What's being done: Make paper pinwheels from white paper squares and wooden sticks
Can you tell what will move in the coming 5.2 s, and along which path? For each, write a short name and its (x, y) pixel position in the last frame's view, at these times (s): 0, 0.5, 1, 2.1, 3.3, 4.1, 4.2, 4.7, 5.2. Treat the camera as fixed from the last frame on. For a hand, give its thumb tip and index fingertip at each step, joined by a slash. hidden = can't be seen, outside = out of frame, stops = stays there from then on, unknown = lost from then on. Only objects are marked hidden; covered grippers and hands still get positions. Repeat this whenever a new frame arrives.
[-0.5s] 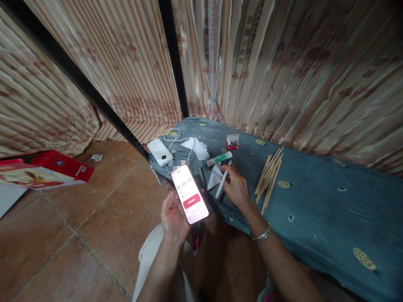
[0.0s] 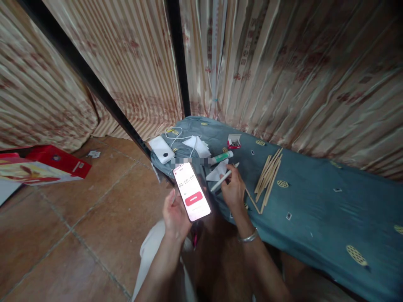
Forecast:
smartphone: (191, 191) (193, 192) (193, 191) (194, 192) (195, 193) (194, 192) (194, 192) (197, 191) (200, 190)
white pen: (224, 178) (227, 175) (225, 181) (214, 176) (226, 179) hidden hidden hidden hidden
small folded white paper: (217, 173) (217, 173) (217, 173) (217, 173) (217, 173) (211, 176) stops
left hand: (176, 189)/(189, 179) (176, 189)/(190, 180) (176, 189)/(189, 180) (178, 188)/(189, 182) (178, 189)/(191, 183) (178, 188)/(191, 182) (178, 188)/(191, 182) (183, 186)/(191, 182) (187, 185)/(196, 181)
right hand: (224, 176)/(225, 166) (227, 176)/(225, 164) (219, 177)/(219, 170) (215, 178)/(212, 169) (228, 174)/(222, 167) (205, 178)/(201, 177) (215, 172)/(210, 167) (214, 176)/(208, 168) (214, 169)/(215, 165)

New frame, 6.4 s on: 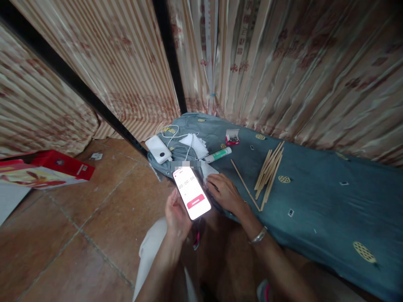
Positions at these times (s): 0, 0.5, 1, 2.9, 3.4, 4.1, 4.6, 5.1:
smartphone: (191, 193) (197, 195) (236, 205) outside outside hidden hidden hidden
white charging cable: (174, 138) (174, 138) (174, 138) (174, 138) (174, 138) (174, 138) (179, 164) (181, 162)
left hand: (177, 189)/(186, 184) (183, 193)/(191, 188) (223, 203)/(229, 196) unknown
right hand: (208, 183)/(204, 183) (206, 181)/(201, 179) (251, 190)/(239, 188) outside unknown

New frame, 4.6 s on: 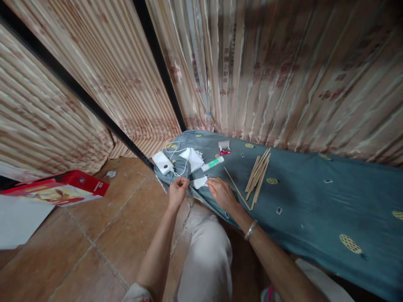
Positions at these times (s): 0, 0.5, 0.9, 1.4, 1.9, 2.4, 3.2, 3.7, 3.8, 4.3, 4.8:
left hand: (190, 180)/(188, 183) (194, 176)/(190, 179) (190, 179)/(186, 181) (193, 178)/(190, 180) (201, 183)/(202, 178) (205, 180)/(206, 175) (202, 178)/(194, 171) (201, 179)/(194, 171) (201, 179)/(194, 171) (202, 179)/(195, 171) (204, 179)/(197, 170)
right hand: (209, 185)/(204, 186) (204, 193)/(203, 195) (198, 187)/(193, 184) (199, 182)/(196, 179) (204, 161)/(204, 162) (199, 159)/(201, 156) (192, 157)/(196, 154) (189, 156)/(194, 155) (188, 156)/(193, 157) (196, 151)/(199, 150) (217, 157)/(218, 150)

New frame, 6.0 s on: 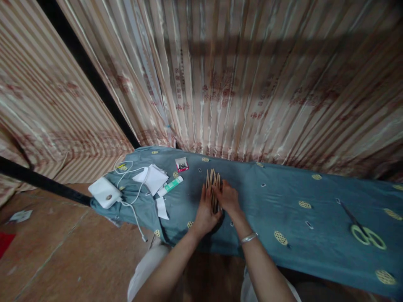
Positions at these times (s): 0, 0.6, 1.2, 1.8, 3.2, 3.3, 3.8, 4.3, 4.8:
bunch of wooden sticks: (213, 190) (216, 175) (220, 172) (204, 185) (205, 188) (204, 187) (208, 184) stops
left hand: (220, 211)/(212, 186) (211, 193)/(203, 180) (203, 188)/(200, 181) (205, 206)/(203, 189) (203, 209)/(205, 187) (204, 207)/(205, 186) (211, 198)/(211, 185) (208, 197)/(211, 187) (210, 195)/(210, 185)
right hand: (215, 185)/(219, 184) (212, 179)/(212, 178) (207, 170)/(206, 172) (200, 182)/(199, 183) (210, 195)/(206, 188) (210, 195)/(206, 188) (232, 197)/(228, 190) (256, 203)/(250, 197) (250, 201)/(245, 197)

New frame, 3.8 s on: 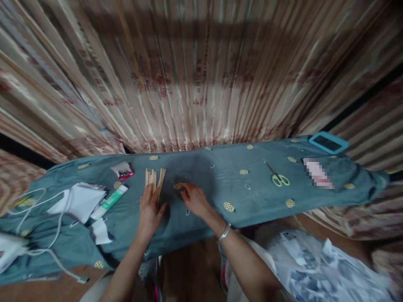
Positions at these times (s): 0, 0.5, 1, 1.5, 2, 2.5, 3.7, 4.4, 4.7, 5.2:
left hand: (163, 201)/(160, 187) (159, 201)/(163, 189) (161, 198)/(161, 187) (161, 197)/(160, 187) (164, 202)/(163, 191) (112, 221)/(115, 217) (89, 210)/(85, 210) (87, 209)/(84, 211) (73, 210)/(74, 212) (88, 209)/(88, 209)
right hand: (182, 192)/(178, 186) (204, 190)/(200, 185) (199, 189)/(196, 187) (199, 188)/(196, 187) (199, 192)/(196, 192) (197, 196)/(196, 196) stops

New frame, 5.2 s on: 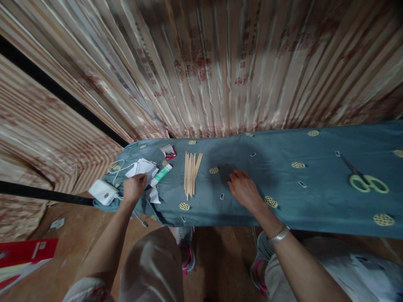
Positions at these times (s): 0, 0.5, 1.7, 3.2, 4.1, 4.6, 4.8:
stack of white paper squares: (143, 169) (143, 169) (145, 171) (136, 173) (137, 171) (131, 172) (131, 172)
single white paper square: hidden hidden hidden hidden hidden (142, 173) (160, 165)
left hand: (146, 176)/(146, 176) (151, 182)/(149, 176) (142, 180)/(149, 178) (138, 180)/(143, 173) (144, 180)/(146, 177) (134, 174)/(138, 174) (153, 176)/(157, 175)
right hand: (231, 181)/(231, 181) (225, 179)/(224, 178) (161, 210)/(161, 218) (153, 174)/(153, 177) (153, 172)/(154, 172) (147, 166)/(145, 151) (169, 164)/(167, 141)

